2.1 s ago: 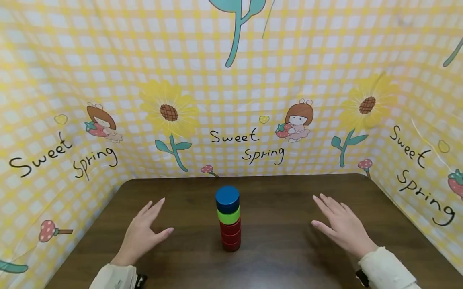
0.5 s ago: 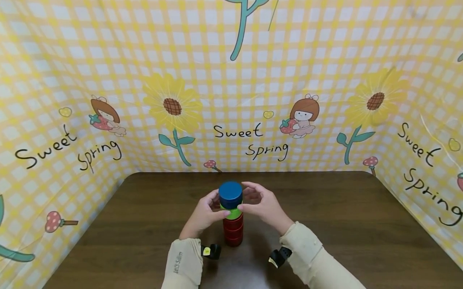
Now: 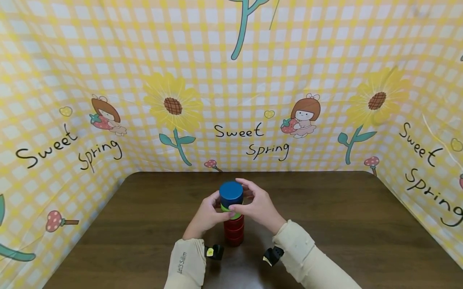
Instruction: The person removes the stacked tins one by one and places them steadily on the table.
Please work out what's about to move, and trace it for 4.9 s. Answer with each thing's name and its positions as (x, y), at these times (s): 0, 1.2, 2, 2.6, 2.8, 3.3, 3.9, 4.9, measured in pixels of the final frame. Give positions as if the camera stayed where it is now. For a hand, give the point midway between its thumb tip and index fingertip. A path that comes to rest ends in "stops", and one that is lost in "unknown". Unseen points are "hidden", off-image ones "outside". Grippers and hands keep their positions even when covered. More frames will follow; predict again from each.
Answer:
blue round tin: (231, 193) (258, 191) (285, 198) (283, 216) (283, 220) (283, 223) (285, 225) (281, 228)
right hand: (225, 191) (251, 188) (278, 195) (275, 213) (275, 217) (275, 220) (275, 222) (273, 226)

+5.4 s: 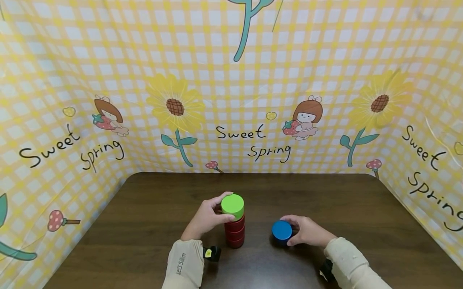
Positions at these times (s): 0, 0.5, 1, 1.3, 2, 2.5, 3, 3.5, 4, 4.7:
left hand: (228, 204) (228, 204) (228, 204) (229, 204) (224, 201) (221, 200) (223, 207) (225, 211) (227, 214) (227, 214)
right hand: (273, 230) (274, 232) (277, 233) (280, 231) (283, 215) (275, 207) (258, 199) (239, 202) (229, 205) (226, 206)

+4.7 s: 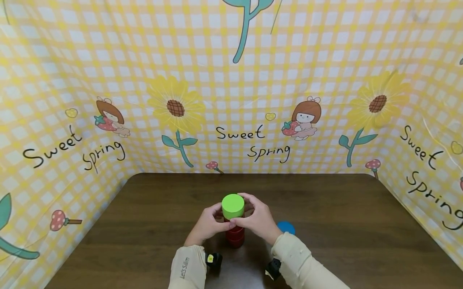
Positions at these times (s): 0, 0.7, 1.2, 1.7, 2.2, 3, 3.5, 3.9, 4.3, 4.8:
lime green round tin: (233, 206) (238, 206) (250, 204) (257, 208) (264, 213) (280, 218) (292, 219) (303, 219) (317, 221) (321, 227)
right hand: (226, 205) (231, 205) (243, 205) (250, 209) (256, 213) (271, 218) (284, 218) (294, 218) (308, 221) (312, 226)

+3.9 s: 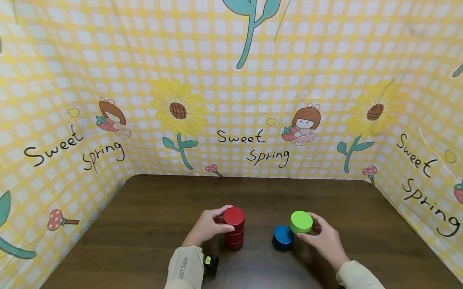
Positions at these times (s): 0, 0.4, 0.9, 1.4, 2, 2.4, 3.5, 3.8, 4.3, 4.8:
lime green round tin: (302, 222) (316, 225) (319, 231) (315, 230) (310, 232) (308, 234) (307, 237) stops
right hand: (293, 222) (307, 225) (311, 230) (306, 229) (302, 231) (301, 233) (299, 237) (300, 238) (301, 238) (305, 236)

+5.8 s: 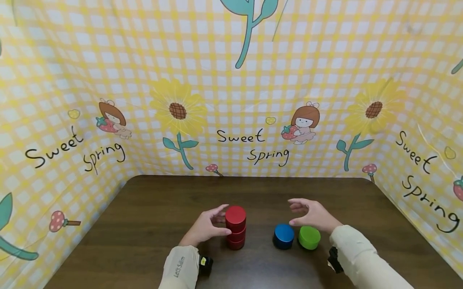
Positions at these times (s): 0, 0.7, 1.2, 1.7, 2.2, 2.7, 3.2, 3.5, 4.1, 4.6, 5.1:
red round tin: (235, 218) (235, 218) (235, 218) (235, 218) (242, 216) (260, 213) (277, 214) (285, 216) (303, 217) (318, 218) (327, 222)
left hand: (223, 215) (227, 218) (230, 225) (230, 230) (230, 223) stops
right hand: (280, 210) (250, 212) (232, 213) (227, 216) (233, 214) (251, 211) (268, 213) (276, 214) (293, 215) (307, 217) (317, 220)

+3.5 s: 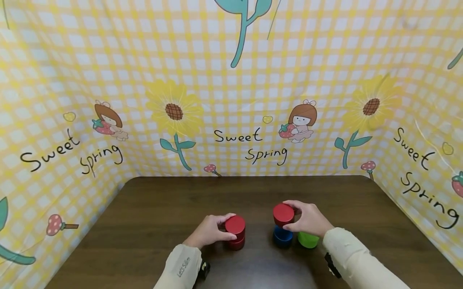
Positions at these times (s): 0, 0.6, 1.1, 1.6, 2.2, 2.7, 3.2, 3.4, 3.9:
red round tin: (284, 215) (301, 216) (316, 217) (326, 220) (336, 223) (334, 229) (335, 231) stops
right hand: (274, 214) (291, 214) (306, 215) (315, 219) (324, 222) (324, 228) (325, 229) stops

